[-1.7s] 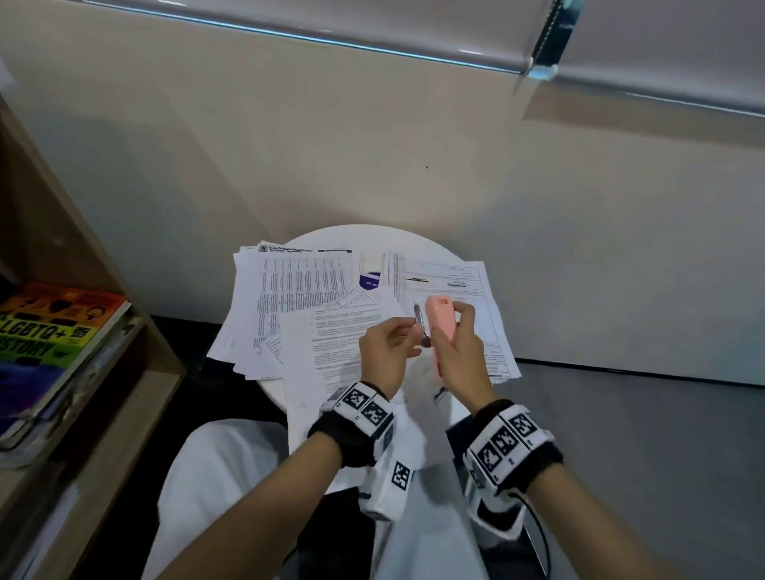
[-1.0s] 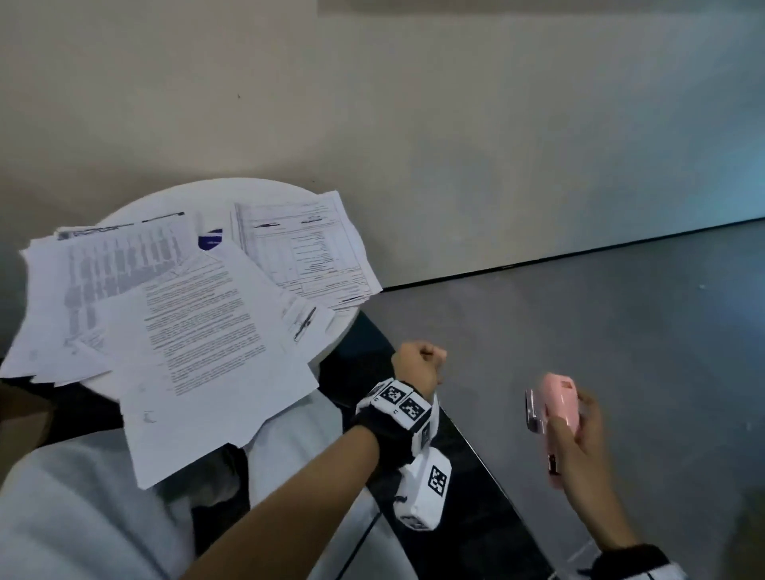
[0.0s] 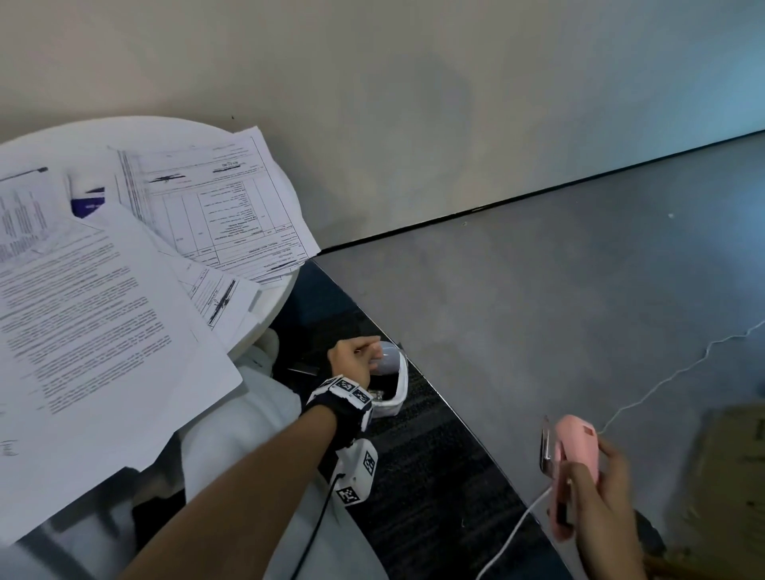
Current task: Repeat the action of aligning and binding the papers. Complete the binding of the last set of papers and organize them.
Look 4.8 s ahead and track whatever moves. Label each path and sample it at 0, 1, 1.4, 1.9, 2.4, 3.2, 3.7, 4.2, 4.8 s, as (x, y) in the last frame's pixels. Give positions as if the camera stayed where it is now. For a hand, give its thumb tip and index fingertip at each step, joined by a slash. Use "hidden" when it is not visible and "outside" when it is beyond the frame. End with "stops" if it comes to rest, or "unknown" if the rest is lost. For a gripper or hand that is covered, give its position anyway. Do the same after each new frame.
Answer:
pink stapler: (574, 464) (136, 284) (160, 277) (137, 249) (147, 253) (173, 270) (112, 233) outside (12, 164)
paper set with paragraph text on top page: (90, 347) (101, 352) (123, 336) (134, 329) (132, 331) (148, 328) (62, 299) outside outside
left hand: (372, 346)/(376, 341) (40, 429)/outside (25, 392)/(10, 389) (64, 408)/(24, 386) (8, 354)/outside (6, 310)/outside outside outside outside
right hand: (565, 465)/(578, 434) (121, 327)/(144, 305) (143, 326)/(174, 297) (158, 281)/(160, 253) (162, 289)/(151, 257) (177, 306)/(184, 279) (103, 289)/(103, 255) outside (7, 242)/outside

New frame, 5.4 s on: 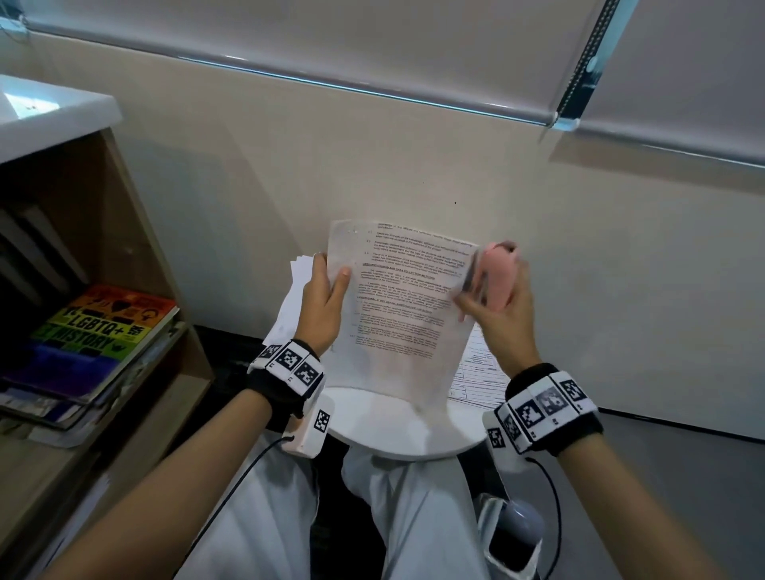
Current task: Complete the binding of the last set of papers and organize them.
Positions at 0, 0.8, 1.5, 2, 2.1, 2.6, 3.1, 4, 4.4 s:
pink stapler: (494, 276) (385, 187) (472, 319) (512, 337) (506, 339) (460, 371) (458, 379) (452, 333) (360, 340)
paper set with paragraph text on top page: (400, 311) (433, 290) (396, 322) (471, 345) (467, 344) (466, 334) stops
paper set with printed table on top page: (293, 297) (293, 297) (293, 297) (347, 306) (346, 306) (343, 306) (331, 290) (364, 376) (355, 382)
left hand: (348, 265)/(347, 261) (353, 269)/(346, 276) (337, 265)/(338, 254) (316, 339)/(270, 333) (314, 342)/(270, 329) (314, 338)/(279, 331) (295, 319)/(287, 323) (326, 391)/(318, 403) (337, 372)/(326, 329)
right hand: (452, 297)/(483, 269) (362, 167)/(365, 178) (458, 291)/(452, 301) (494, 327)/(502, 339) (489, 327)/(497, 340) (444, 359)/(453, 369) (440, 369)/(466, 350) (436, 320)/(442, 317) (349, 333)/(357, 332)

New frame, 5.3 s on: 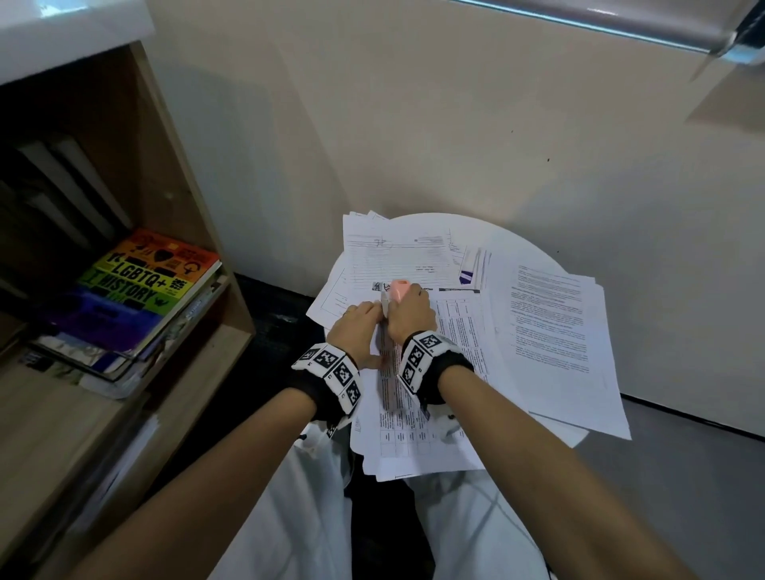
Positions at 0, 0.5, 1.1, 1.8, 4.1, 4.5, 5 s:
pink stapler: (398, 297) (428, 281) (468, 312) (466, 299) outside outside (648, 468)
paper set with printed table on top page: (412, 383) (417, 382) (431, 385) (428, 384) (422, 367) stops
left hand: (388, 363)/(381, 320) (394, 359)/(383, 313) (453, 366)/(450, 321) (447, 366)/(448, 319) (572, 542)/(573, 541) (620, 542)/(618, 543) (555, 330)/(549, 322)
right hand: (394, 297)/(412, 291) (420, 279)/(438, 276) (463, 307)/(480, 307) (460, 299)/(479, 297) outside outside (595, 484)/(627, 484)

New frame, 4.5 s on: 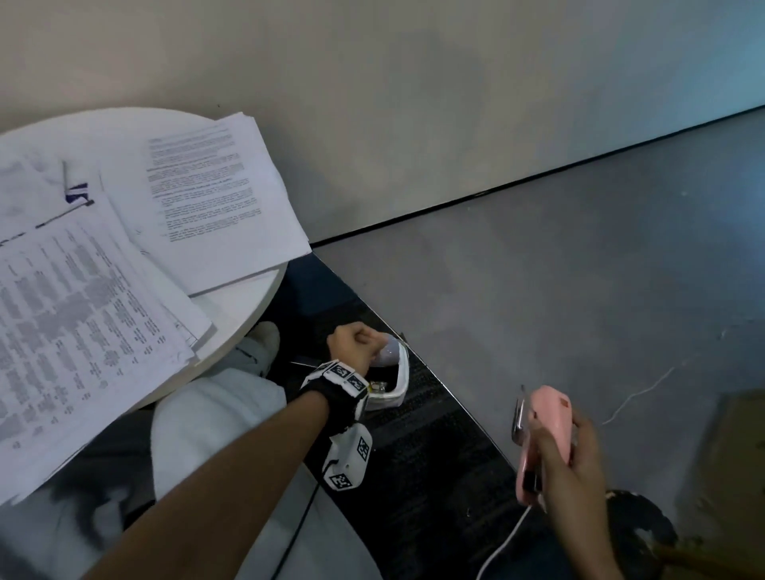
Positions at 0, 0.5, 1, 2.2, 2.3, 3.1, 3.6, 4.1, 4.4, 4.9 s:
pink stapler: (545, 435) (226, 282) (136, 273) (183, 265) (189, 262) (200, 258) (151, 261) (150, 273) (151, 281) (167, 276)
paper set with printed table on top page: (66, 329) (66, 329) (85, 331) (125, 314) (129, 311) (111, 289) (114, 330) (98, 335) (109, 347) (110, 343)
left hand: (384, 341)/(380, 343) (96, 193)/(74, 188) (24, 370)/outside outside outside outside outside outside outside outside
right hand: (536, 424)/(553, 402) (197, 333)/(216, 312) (112, 312)/(147, 288) (178, 309)/(176, 294) (178, 307)/(185, 293) (193, 292)/(187, 287) (144, 302)/(137, 285) (142, 315)/(147, 306) (142, 321)/(150, 309) (154, 315)/(168, 299)

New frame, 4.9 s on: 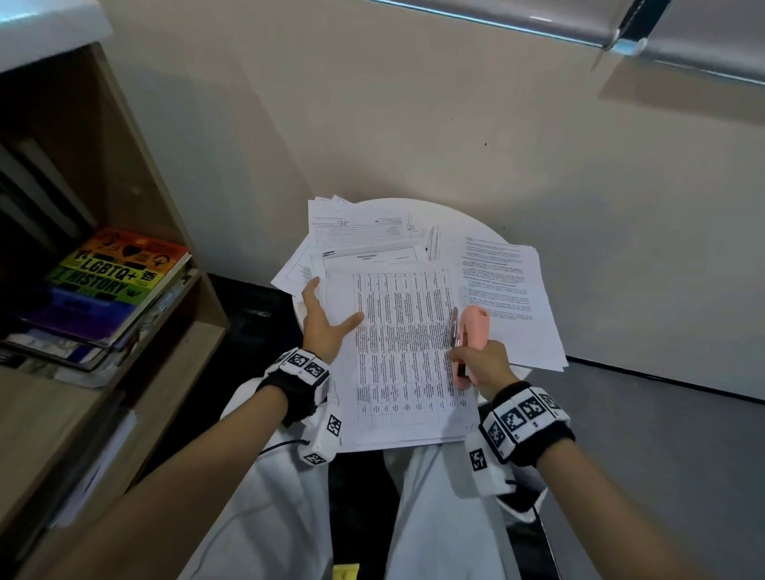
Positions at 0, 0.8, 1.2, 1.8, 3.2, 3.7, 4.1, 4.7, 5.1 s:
pink stapler: (471, 337) (508, 285) (493, 277) (496, 271) (426, 100) (492, 285) (537, 281) (494, 323) (488, 342)
paper set with printed table on top page: (399, 353) (401, 280) (419, 267) (423, 264) (459, 297) (416, 294) (489, 300) (496, 294) (496, 294)
paper set of printed forms: (353, 225) (353, 225) (353, 225) (353, 225) (353, 225) (353, 225) (361, 250) (370, 246) (351, 282)
left hand: (363, 313)/(325, 282) (354, 255)/(314, 213) (371, 239)/(335, 203) (367, 230)/(356, 218) (382, 214)/(376, 215) (349, 230)/(346, 224) (338, 281)/(308, 278) (332, 278)/(320, 279) (307, 294)/(285, 293)
right hand: (450, 356)/(459, 350) (469, 296)/(476, 276) (462, 303)/(477, 262) (459, 294)/(474, 260) (394, 68)/(396, 97) (483, 250)/(461, 265) (522, 269)/(522, 281) (475, 307)/(483, 327) (471, 327)/(477, 347)

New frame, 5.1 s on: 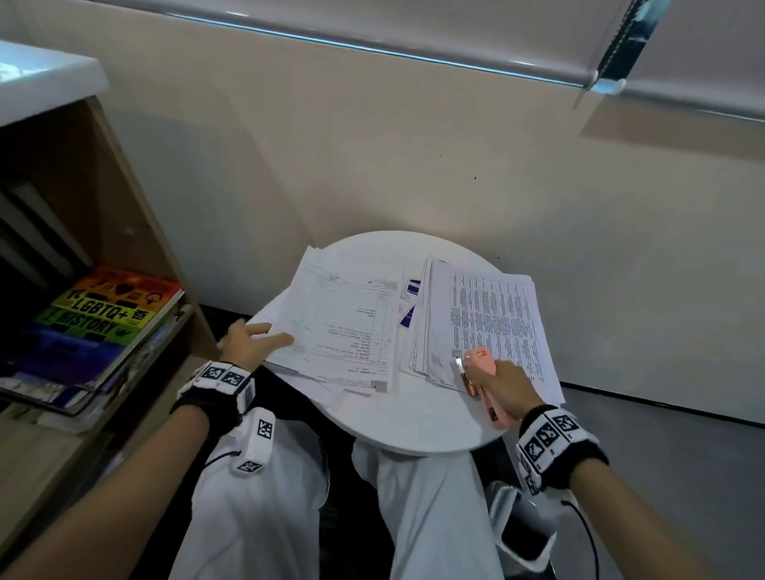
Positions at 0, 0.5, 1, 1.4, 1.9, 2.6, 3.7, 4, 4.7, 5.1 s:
pink stapler: (484, 379) (487, 380) (488, 378) (499, 340) (361, 345) (341, 328) (398, 328) (388, 330) (381, 318) (382, 317)
paper set of printed forms: (337, 325) (335, 331) (343, 349) (387, 412) (354, 423) (359, 413) (364, 400) (360, 406) (357, 399) (358, 398)
left hand: (297, 333)/(276, 331) (287, 344)/(273, 344) (286, 367)/(255, 342) (380, 487)/(362, 441) (336, 376)/(319, 340) (347, 384)/(330, 340) (342, 361)/(316, 332) (367, 370)/(361, 327) (356, 373)/(364, 328) (356, 373)/(363, 328)
right hand: (465, 364)/(473, 384) (468, 364)/(474, 384) (469, 360)/(472, 383) (480, 322)/(480, 337) (352, 348)/(361, 344) (337, 333)/(351, 323) (386, 330)/(402, 323) (381, 336)/(399, 326) (377, 325)/(391, 308) (379, 326)/(392, 308)

